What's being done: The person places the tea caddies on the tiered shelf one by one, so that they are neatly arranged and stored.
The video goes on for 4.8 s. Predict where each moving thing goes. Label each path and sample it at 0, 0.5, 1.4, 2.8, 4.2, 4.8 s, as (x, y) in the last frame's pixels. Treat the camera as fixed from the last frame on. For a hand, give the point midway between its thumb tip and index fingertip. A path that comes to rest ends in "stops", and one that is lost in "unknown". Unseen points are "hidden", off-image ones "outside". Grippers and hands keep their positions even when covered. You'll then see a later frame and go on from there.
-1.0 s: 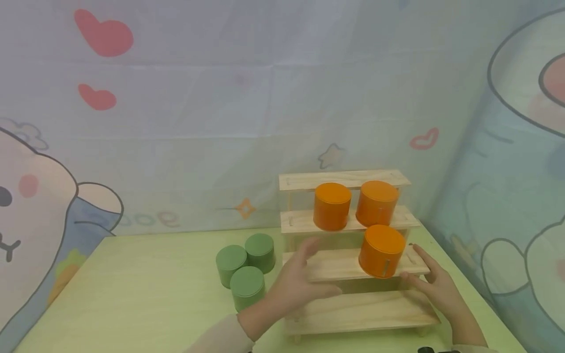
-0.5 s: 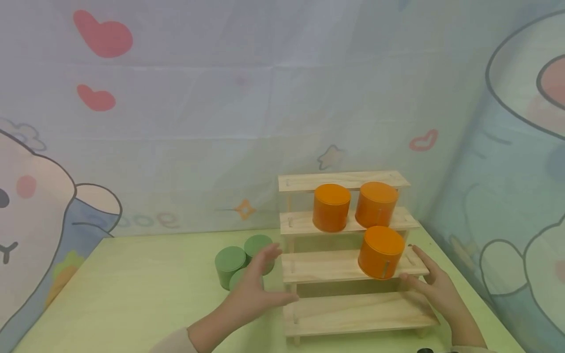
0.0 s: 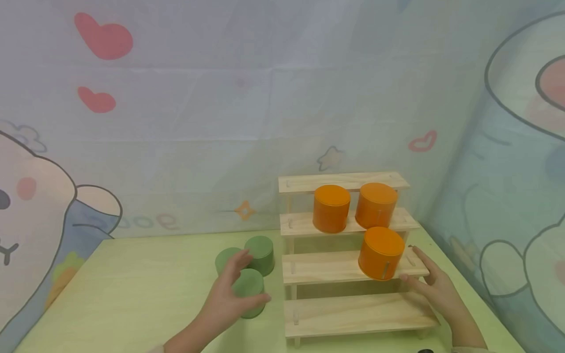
green tea caddy: (250, 291) (250, 291) (250, 292) (254, 294) (268, 278) (292, 266)
left hand: (260, 265) (245, 271) (245, 275) (255, 281) (268, 263) (290, 254)

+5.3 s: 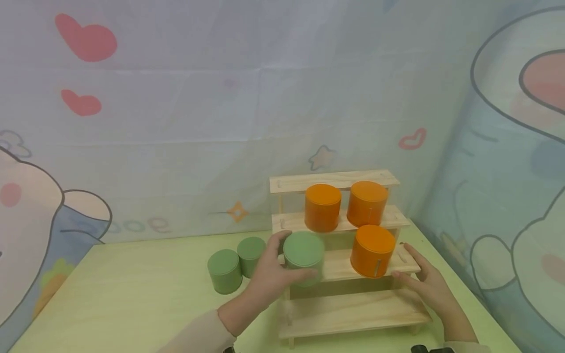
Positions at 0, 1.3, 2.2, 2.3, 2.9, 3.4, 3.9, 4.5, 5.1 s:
green tea caddy: (304, 258) (330, 256) stops
left hand: (301, 246) (326, 242) (328, 241) (328, 242) (291, 242) (245, 239) (229, 246) (226, 252) (226, 258)

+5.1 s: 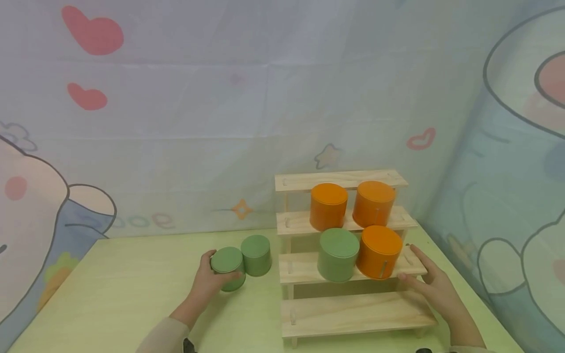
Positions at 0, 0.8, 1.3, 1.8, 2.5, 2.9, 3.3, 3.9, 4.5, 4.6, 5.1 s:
green tea caddy: (229, 269) (225, 269) (216, 272) (231, 286) (260, 302) (278, 309) (300, 310) (339, 313) (367, 313) (373, 314) (385, 308)
left hand: (229, 256) (227, 257) (220, 260) (236, 274) (264, 291) (281, 298) (302, 301) (336, 301) (362, 303) (367, 303) (379, 297)

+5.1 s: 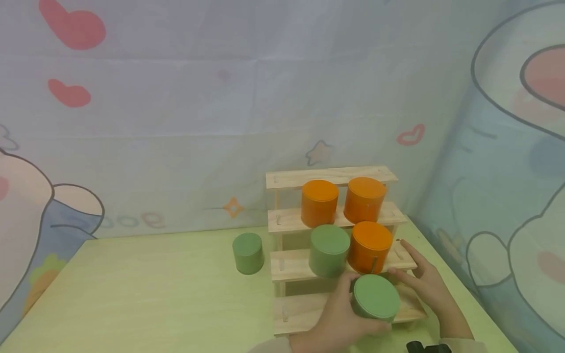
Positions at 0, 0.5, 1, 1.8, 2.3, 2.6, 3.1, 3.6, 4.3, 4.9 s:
left hand: (370, 292) (373, 288) (374, 286) (376, 285) (375, 285) (367, 288) (335, 299) (301, 286) (260, 246) (249, 235)

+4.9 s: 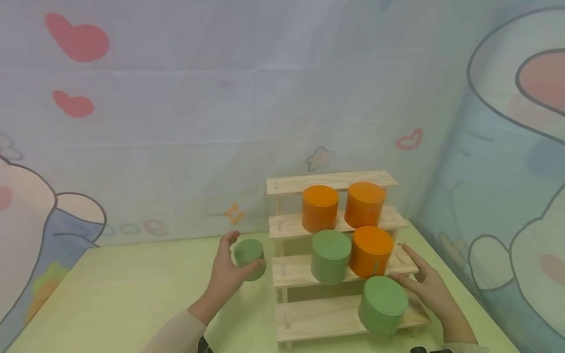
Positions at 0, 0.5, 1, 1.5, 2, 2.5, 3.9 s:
green tea caddy: (250, 258) (250, 258) (251, 258) (250, 258) (250, 258) (245, 254) (260, 268)
left hand: (251, 241) (251, 240) (251, 243) (251, 245) (251, 248) (246, 244) (264, 258)

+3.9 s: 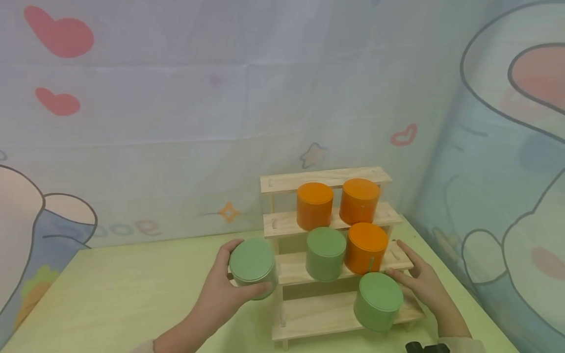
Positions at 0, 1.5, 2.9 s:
green tea caddy: (253, 268) (307, 305) (332, 307)
left hand: (258, 257) (307, 293) (331, 295)

